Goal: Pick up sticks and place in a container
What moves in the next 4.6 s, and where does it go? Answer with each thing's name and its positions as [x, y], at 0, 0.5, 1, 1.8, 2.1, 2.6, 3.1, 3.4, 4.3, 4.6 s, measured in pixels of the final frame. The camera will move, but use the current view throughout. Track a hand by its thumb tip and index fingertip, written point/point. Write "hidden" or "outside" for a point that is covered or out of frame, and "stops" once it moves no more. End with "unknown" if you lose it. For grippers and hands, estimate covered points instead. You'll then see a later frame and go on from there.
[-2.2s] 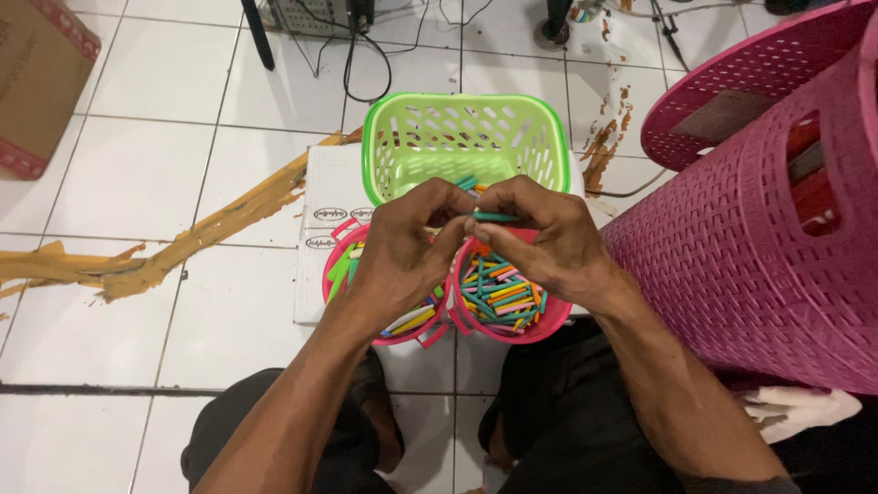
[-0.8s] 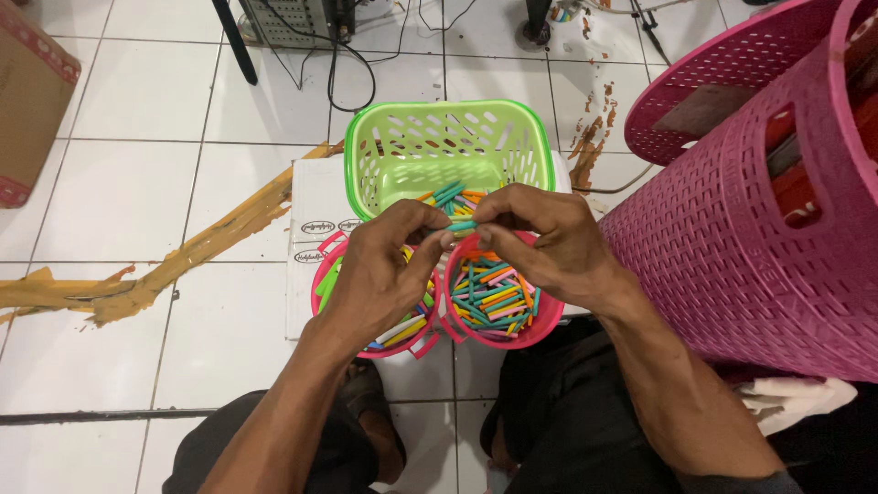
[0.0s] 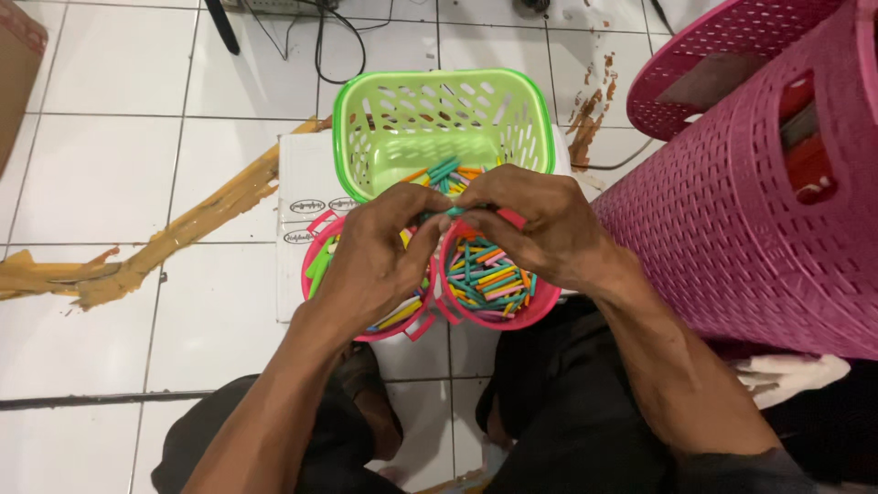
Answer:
orange stick: [413, 176] [413, 176] [413, 176] hidden hidden [439, 196] [480, 196] [486, 201] [472, 214] [455, 219]
left hand: [446, 217]/[453, 201] [435, 220]/[434, 209] [420, 227]/[410, 217] [367, 235]/[370, 211] [366, 232]/[371, 213] [419, 199]/[417, 164] [457, 207]/[455, 186] [467, 218]/[469, 197] [462, 223]/[457, 210] [459, 230]/[454, 214]
right hand: [467, 210]/[456, 205] [505, 248]/[510, 246] [517, 216]/[516, 208] [419, 194]/[418, 187] [417, 178]/[421, 184] [449, 210]/[445, 201] [471, 201]/[456, 192] [475, 209]/[468, 199] [479, 217]/[472, 210] [481, 217]/[476, 208]

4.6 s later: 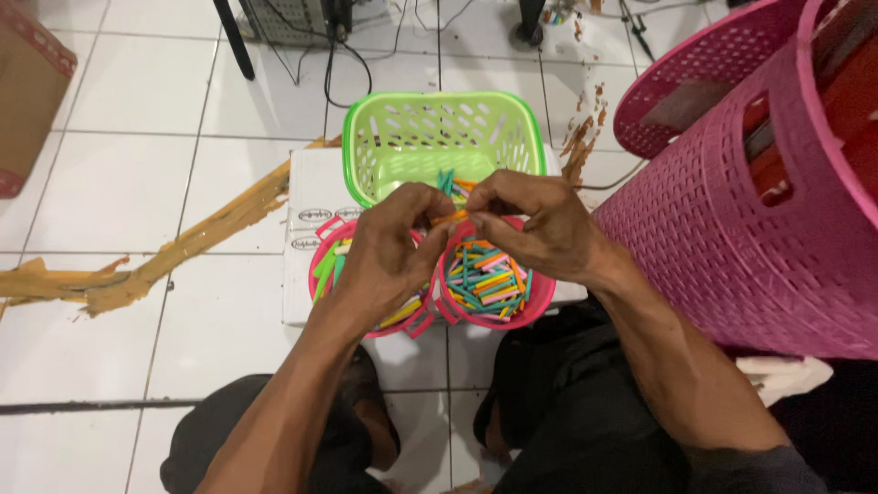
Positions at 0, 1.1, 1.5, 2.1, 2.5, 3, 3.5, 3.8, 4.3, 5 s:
teal stick: hidden hidden hidden hidden hidden [436, 145] [451, 218] [465, 205] [476, 187] [453, 194]
left hand: [454, 227]/[451, 212] [438, 239]/[438, 235] [408, 227]/[403, 215] [382, 236]/[377, 229] [376, 231]/[373, 228] [378, 218]/[370, 205] [442, 214]/[445, 203] [445, 199]/[444, 191] [450, 201]/[447, 188] [447, 207]/[441, 190]
right hand: [474, 215]/[470, 207] [511, 288]/[515, 295] [494, 241]/[488, 238] [454, 189]/[437, 174] [443, 195]/[447, 191] [437, 160]/[449, 165] [450, 232]/[452, 218] [447, 216]/[446, 198] [459, 196]/[452, 186] [468, 199]/[462, 190]

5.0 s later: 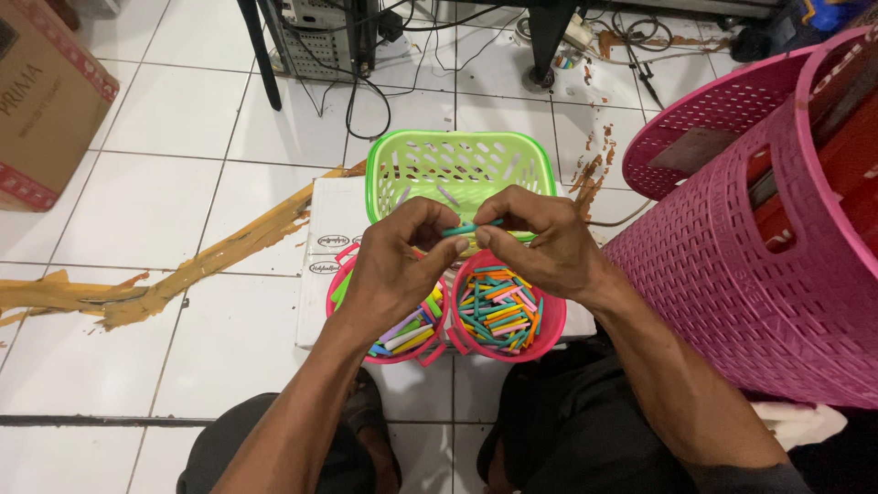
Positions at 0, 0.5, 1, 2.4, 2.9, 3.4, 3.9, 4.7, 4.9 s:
left hand: [464, 240]/[458, 224] [457, 239]/[458, 228] [444, 236]/[454, 235] [429, 245]/[429, 235] [392, 256]/[384, 251] [381, 254]/[380, 249] stops
right hand: [484, 233]/[478, 225] [483, 234]/[476, 227] [483, 229]/[474, 221] [511, 337]/[507, 345] [478, 228]/[477, 224] [454, 238]/[459, 232] [490, 247]/[482, 227] [455, 205]/[450, 199] [453, 210]/[452, 203]

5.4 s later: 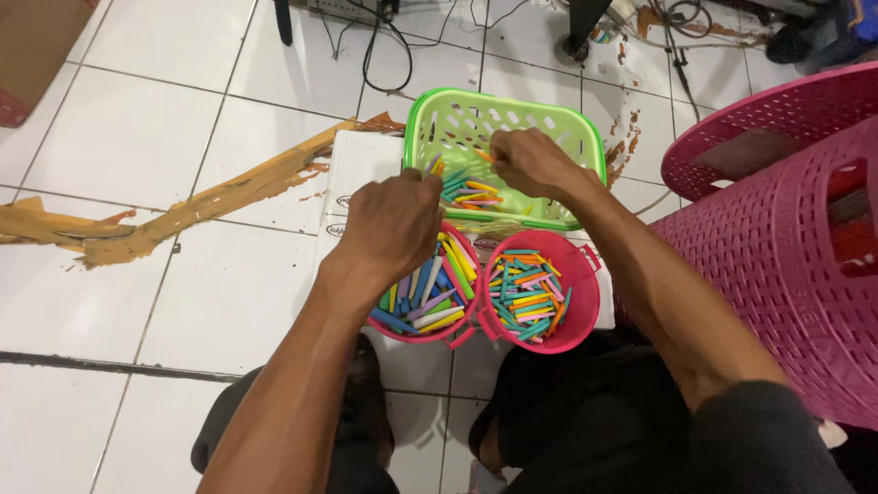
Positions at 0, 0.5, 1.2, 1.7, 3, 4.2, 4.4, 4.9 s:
orange stick: [484, 155] [509, 211] [551, 214] [535, 214] [539, 216] hidden hidden hidden
left hand: [427, 214]/[427, 197] [502, 225]/[508, 207] [537, 224]/[545, 214] [521, 226]/[530, 211] [518, 224]/[522, 223] [493, 241]/[480, 233] [480, 239]/[469, 232] [419, 220]/[426, 213]
right hand: [500, 169]/[498, 166] [525, 221]/[513, 217] [544, 220]/[540, 211] [549, 221]/[541, 212] [553, 225]/[547, 207] [519, 268]/[504, 267] [536, 255]/[518, 257] [486, 180]/[474, 184]

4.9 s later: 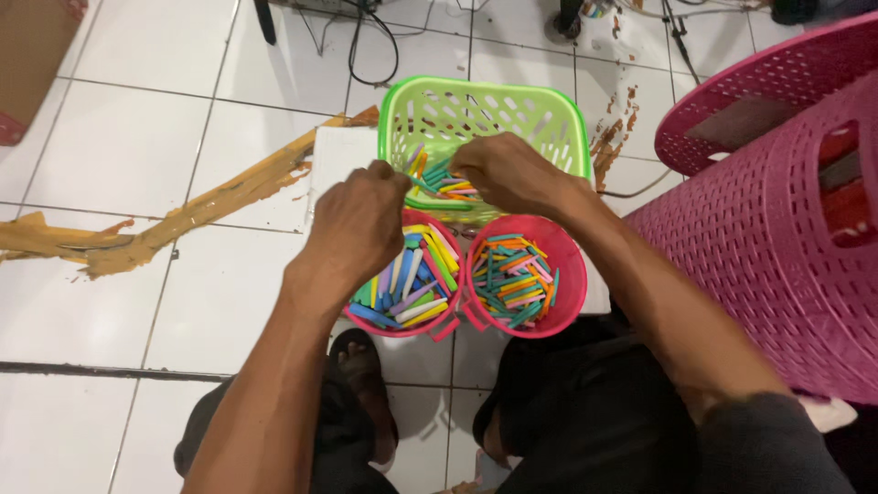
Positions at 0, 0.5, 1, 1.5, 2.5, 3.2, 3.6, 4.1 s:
lilac stick: hidden hidden hidden hidden [488, 210] [511, 212] [498, 211] [512, 206]
left hand: [390, 215]/[398, 207] [379, 222]/[401, 211] [384, 227]/[402, 211] [387, 229]/[402, 212] [483, 222]/[493, 207] [498, 220]/[500, 211] [493, 221]/[498, 206] [484, 214]/[489, 212]
right hand: [460, 169]/[449, 174] [434, 167]/[413, 162] [444, 167]/[437, 166] [440, 166]/[438, 169] [499, 221]/[493, 204] [510, 218]/[503, 208] [513, 218]/[506, 207] [515, 214]/[507, 193]

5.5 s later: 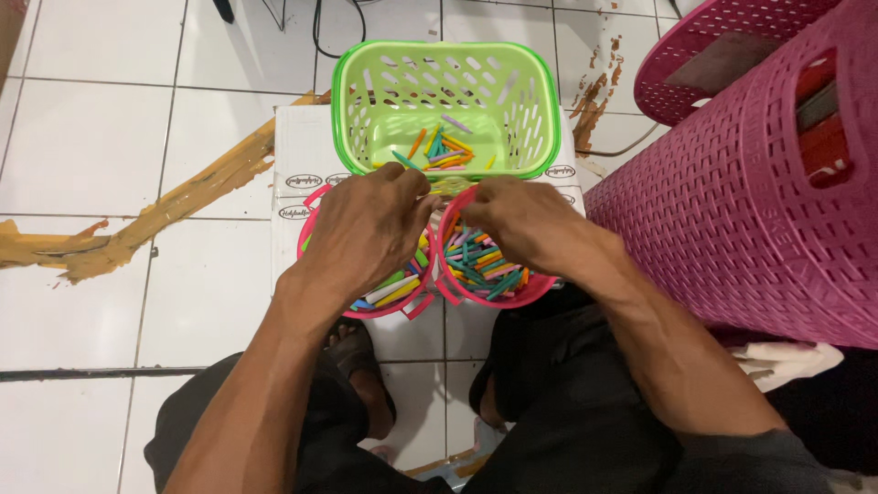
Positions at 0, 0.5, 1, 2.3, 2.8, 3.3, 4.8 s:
lilac stick: [456, 123] [456, 123] [456, 123] hidden hidden [448, 175] [472, 177]
left hand: [432, 199]/[425, 199] [419, 205]/[407, 205] [398, 216]/[391, 209] [374, 215]/[380, 194] [376, 210]/[380, 188] [427, 189]/[437, 162] [445, 190]/[449, 175]
right hand: [492, 222]/[475, 231] [473, 243]/[456, 242] [483, 257]/[462, 248] [465, 137]/[471, 133] [472, 125]/[473, 124] [464, 191]/[461, 188] [462, 185]/[449, 173]

